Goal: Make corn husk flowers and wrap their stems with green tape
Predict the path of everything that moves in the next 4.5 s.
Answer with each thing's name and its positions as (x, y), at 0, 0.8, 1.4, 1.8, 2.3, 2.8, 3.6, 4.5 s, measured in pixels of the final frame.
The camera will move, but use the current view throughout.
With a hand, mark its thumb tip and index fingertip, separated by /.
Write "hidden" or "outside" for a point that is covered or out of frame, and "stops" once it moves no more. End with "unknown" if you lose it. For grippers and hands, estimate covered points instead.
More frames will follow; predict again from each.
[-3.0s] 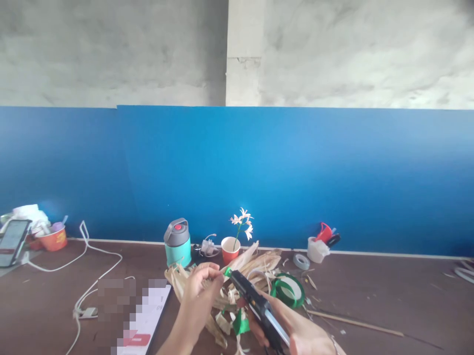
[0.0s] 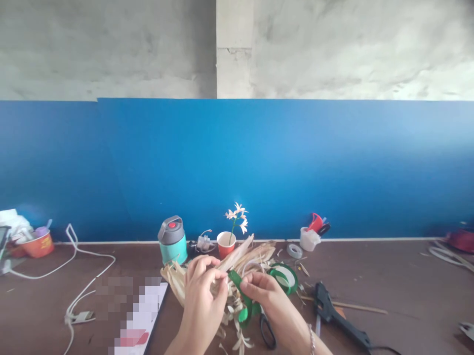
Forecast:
green ribbon tape: (244, 301) (243, 303) (245, 302) (244, 303) (242, 302) (249, 301) (254, 306) (253, 315)
small corn husk flower with stem: (224, 277) (232, 281) (234, 279) (234, 282) (234, 282) (232, 277) (232, 281) (235, 284)
left hand: (221, 276)/(226, 282) (229, 286)/(234, 288) (232, 287)/(237, 288) (233, 287)/(237, 289) (234, 290)/(237, 287) stops
right hand: (239, 283)/(243, 290) (238, 280)/(241, 291) (241, 276)/(242, 281) (241, 277)/(241, 280) (240, 280)/(240, 281) (242, 280)/(242, 283) (239, 281)/(240, 290) (240, 292)/(240, 302)

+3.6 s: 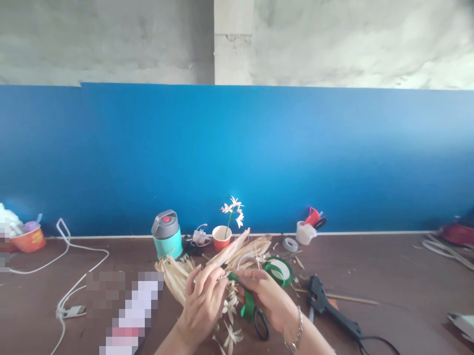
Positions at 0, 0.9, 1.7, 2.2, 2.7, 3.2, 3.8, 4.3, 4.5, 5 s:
green ribbon tape: (248, 300) (246, 308) (243, 297) (237, 302) (245, 300) (257, 296) (255, 298) stops
small corn husk flower with stem: (226, 275) (229, 278) (228, 267) (223, 270) (223, 273) (223, 271) (221, 271) (219, 269) stops
left hand: (223, 284)/(229, 281) (225, 285)/(230, 280) (230, 273)/(229, 279) stops
right hand: (233, 275)/(234, 284) (234, 285)/(235, 295) (236, 271)/(234, 275) (230, 276)/(228, 279) (231, 279)/(232, 283) (243, 274)/(242, 274) (245, 280)/(247, 277) (248, 279)/(251, 282) stops

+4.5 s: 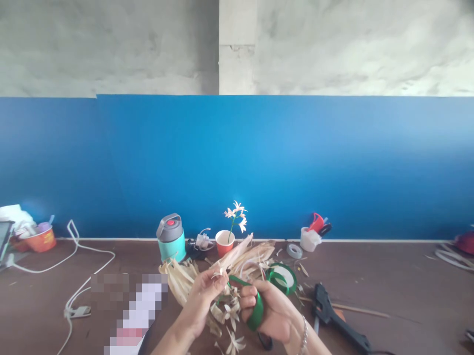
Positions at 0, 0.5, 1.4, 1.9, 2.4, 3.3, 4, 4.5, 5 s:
green ribbon tape: (256, 309) (255, 307) (255, 302) (256, 298) (246, 301) (244, 289) (245, 307) (246, 307) (250, 306)
small corn husk flower with stem: (221, 273) (221, 272) (219, 271) (221, 271) (223, 274) (223, 276) (226, 277) (228, 277) (233, 275)
left hand: (226, 278)/(229, 276) (224, 275)/(226, 276) (223, 274)/(221, 268) (226, 274)/(229, 277) (229, 274)/(232, 271) (230, 277)/(232, 280) (234, 279)/(236, 281) (234, 279)/(236, 283) (232, 279)/(236, 276)
right hand: (250, 286)/(251, 286) (248, 285)/(254, 287) (246, 275)/(252, 280) (246, 272)/(247, 272) (240, 281)/(235, 265) (231, 290)/(230, 271) (233, 292)/(230, 277) (233, 291)/(229, 277) (241, 289)/(234, 274)

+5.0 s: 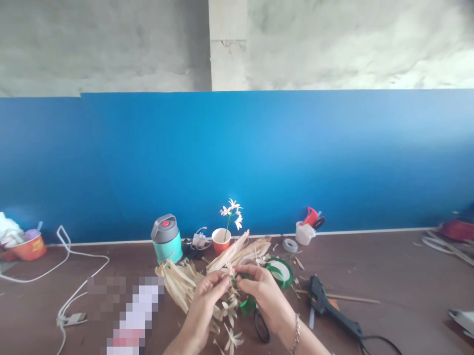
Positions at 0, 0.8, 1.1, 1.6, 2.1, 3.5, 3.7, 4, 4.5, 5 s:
green ribbon tape: (247, 302) (254, 280) (258, 276) (261, 275) (263, 275) (263, 277) (263, 276) (262, 276) (249, 284) (249, 283)
left hand: (229, 276)/(233, 273) (206, 260)/(201, 270) (215, 263)/(211, 254) (207, 254)/(207, 248) (214, 258)/(210, 247) (215, 261)/(214, 250) (214, 260)/(215, 250) (217, 261)/(219, 264) (236, 287)/(242, 287) (234, 285)/(241, 285)
right hand: (238, 285)/(231, 271) (247, 274)/(241, 260) (253, 271)/(245, 257) (257, 267)/(251, 252) (258, 266)/(251, 252) (259, 267)/(251, 254) (258, 267)/(251, 253) (257, 267)/(249, 255) (246, 285)/(233, 270) (248, 286)/(235, 271)

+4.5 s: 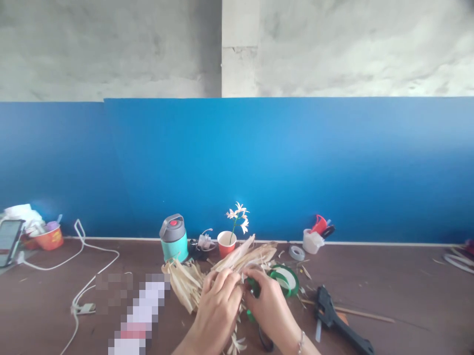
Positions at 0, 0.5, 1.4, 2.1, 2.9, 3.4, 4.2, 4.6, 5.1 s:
green ribbon tape: (253, 289) (254, 288) (246, 278) (250, 286) (253, 289) (256, 288) (256, 319) (256, 319) (249, 299)
left hand: (240, 290)/(247, 291) (239, 288)/(245, 289) (240, 275)/(240, 279) (244, 280)/(245, 282) (241, 284)/(243, 276) (242, 282)/(246, 276) (237, 277)/(240, 280) (237, 275)/(236, 269) (239, 275)/(232, 265)
right hand: (250, 290)/(238, 273) (252, 291)/(240, 275) (240, 281)/(235, 267) (245, 281)/(239, 283) (245, 285)/(241, 291) (246, 284)/(245, 292) (241, 284)/(238, 294) (240, 282)/(235, 288) (236, 270)/(236, 282)

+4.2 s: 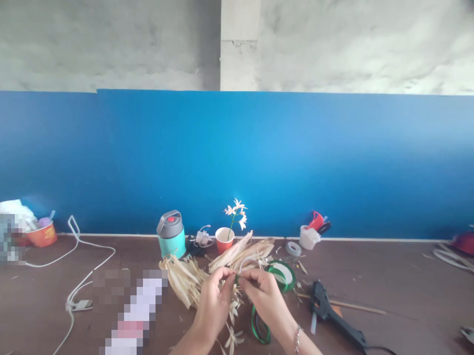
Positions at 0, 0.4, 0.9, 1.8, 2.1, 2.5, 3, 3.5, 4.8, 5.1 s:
green ribbon tape: (254, 314) (254, 313) (247, 294) (244, 291) (247, 293) (250, 298) (236, 274) (251, 300) (245, 286) (241, 282)
black scissors: (261, 328) (261, 328) (261, 328) (261, 328) (261, 328) (261, 328) (261, 328) (261, 328) (263, 317) (272, 308)
left hand: (235, 273)/(238, 276) (235, 271)/(234, 265) (237, 271)/(230, 262) (223, 267)/(232, 269) (238, 279)/(233, 285) (234, 268)/(230, 276) (228, 264)/(227, 277) (237, 271)/(233, 279) (224, 268)/(228, 271) (221, 262)/(222, 264)
right hand: (239, 280)/(236, 289) (238, 278)/(233, 283) (234, 266)/(234, 277) (234, 264)/(236, 275) (235, 268)/(236, 278) (232, 271)/(236, 281) (232, 276)/(235, 283) (233, 267)/(230, 274) (276, 325)/(261, 292) (279, 312)/(267, 293)

